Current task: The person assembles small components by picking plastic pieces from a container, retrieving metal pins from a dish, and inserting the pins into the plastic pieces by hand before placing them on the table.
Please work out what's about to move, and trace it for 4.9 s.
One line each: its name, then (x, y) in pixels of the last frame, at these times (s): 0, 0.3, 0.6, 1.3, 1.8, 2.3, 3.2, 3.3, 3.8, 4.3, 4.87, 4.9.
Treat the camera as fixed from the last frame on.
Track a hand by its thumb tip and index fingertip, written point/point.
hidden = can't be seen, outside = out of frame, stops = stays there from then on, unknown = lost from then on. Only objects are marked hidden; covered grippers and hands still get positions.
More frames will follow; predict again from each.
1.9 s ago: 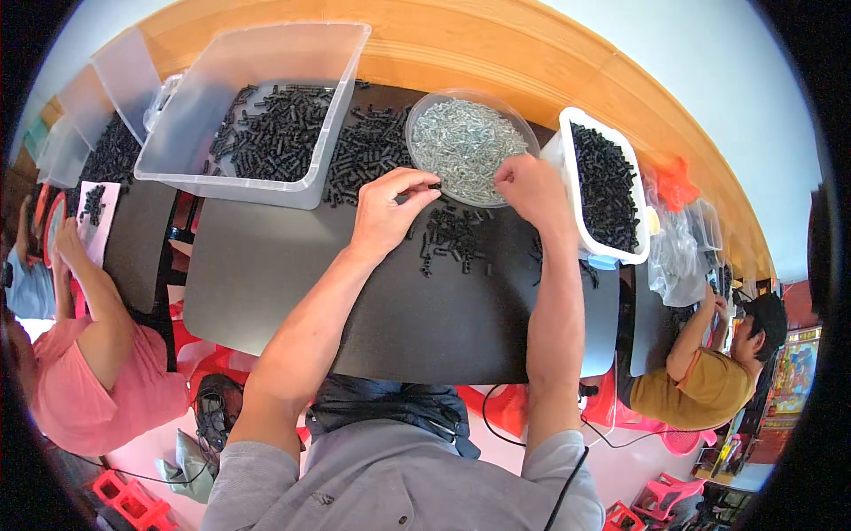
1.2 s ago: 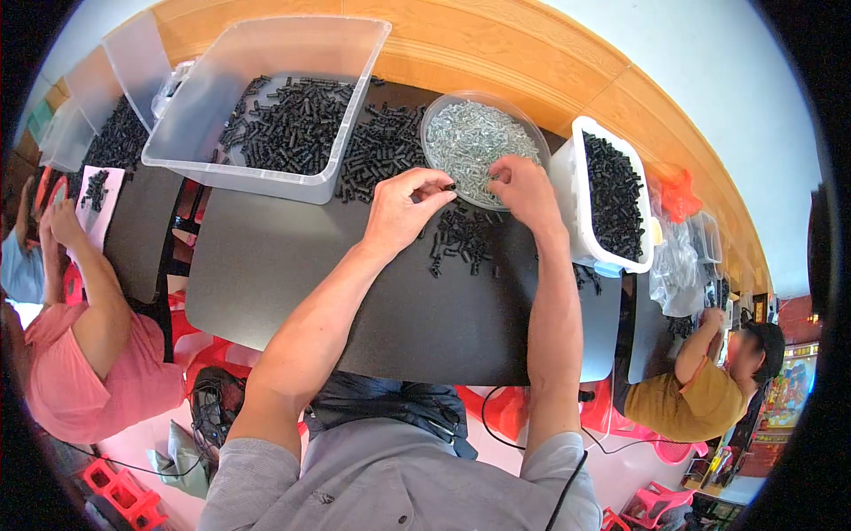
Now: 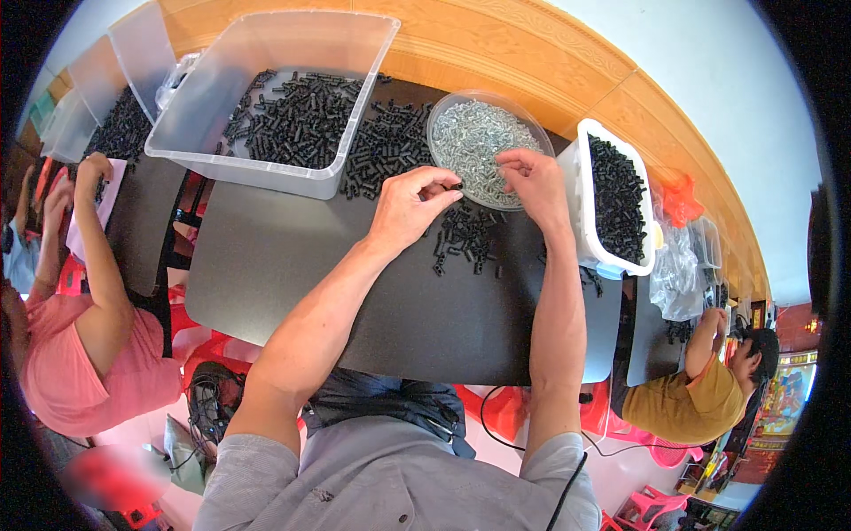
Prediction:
black plastic tube piece: (455, 187) (456, 188) (458, 185) (455, 181) (450, 168) (454, 173) (460, 179) (460, 178) (460, 182) (460, 178) (455, 170) (456, 169)
left hand: (456, 194)/(454, 180) (458, 197)/(454, 181) (457, 196)/(454, 179) (454, 194)/(445, 180) (451, 179)/(450, 162) (455, 183)/(452, 166) (458, 190)/(456, 173) (456, 188)/(454, 172) (454, 190)/(453, 177) (457, 187)/(454, 161) (453, 178)/(455, 167) (454, 177)/(456, 167)
right hand: (506, 171)/(499, 158) (508, 188)/(505, 179) (506, 179)/(505, 172) (464, 178)/(458, 174) (481, 219)/(477, 215) (474, 250)/(477, 240) (475, 174)/(470, 165) (474, 173)/(470, 164) (473, 176)/(468, 170) (468, 175)/(468, 157) (459, 187)/(453, 157) (459, 186)/(454, 156)

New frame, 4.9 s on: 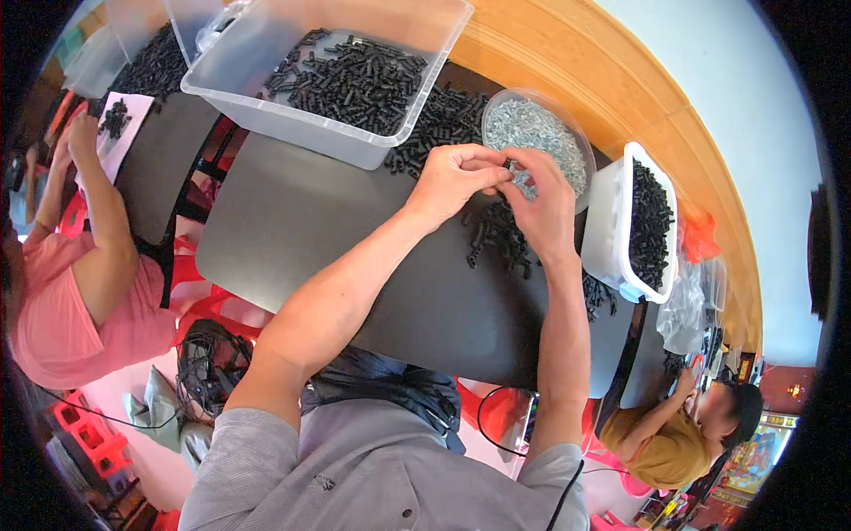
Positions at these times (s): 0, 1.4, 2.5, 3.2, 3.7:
left hand: (503, 172)/(505, 162) (502, 173)/(509, 179) (498, 170)/(510, 178) (495, 151)/(514, 172) (485, 148)/(504, 165)
right hand: (507, 182)/(508, 151) (509, 183)/(515, 158) (506, 185)/(514, 160) (517, 172)/(524, 154) (480, 93)/(478, 52)

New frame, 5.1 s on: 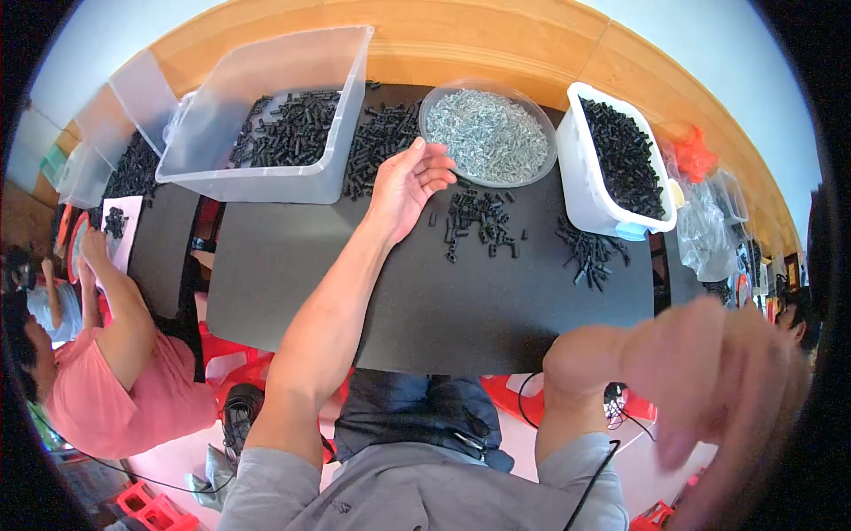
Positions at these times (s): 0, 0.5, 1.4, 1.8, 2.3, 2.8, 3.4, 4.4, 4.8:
small black plastic cap: hidden hidden hidden hidden hidden hidden hidden (496, 196) (498, 146)
small metal pin: hidden hidden hidden hidden hidden (498, 139) (474, 163) hidden hidden
left hand: (417, 140)/(443, 151) (435, 139)/(458, 149) (472, 172)/(482, 168) (457, 155)/(467, 153) (453, 157)/(462, 152) (466, 169)/(472, 160) stops
right hand: (583, 360)/(575, 341) (513, 255)/(513, 239) (478, 180)/(481, 164) (539, 132)/(536, 129) (518, 150)/(516, 150) (502, 140)/(499, 140) (478, 159)/(475, 157) (501, 194)/(500, 190) (506, 140)/(502, 136)

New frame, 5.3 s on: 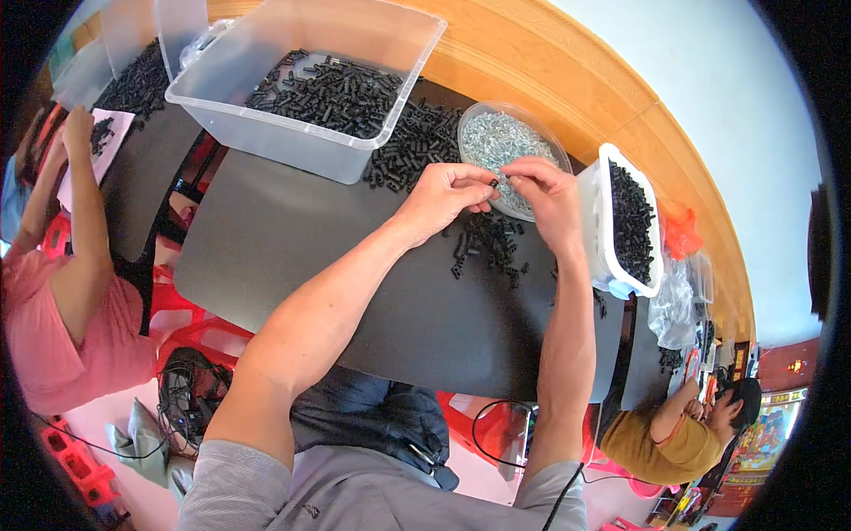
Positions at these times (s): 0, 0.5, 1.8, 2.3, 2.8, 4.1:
right hand: (514, 179)/(508, 171) (515, 182)/(509, 175) (498, 193)/(505, 160) (493, 189)/(500, 165) (493, 190)/(502, 166) (488, 186)/(494, 160)

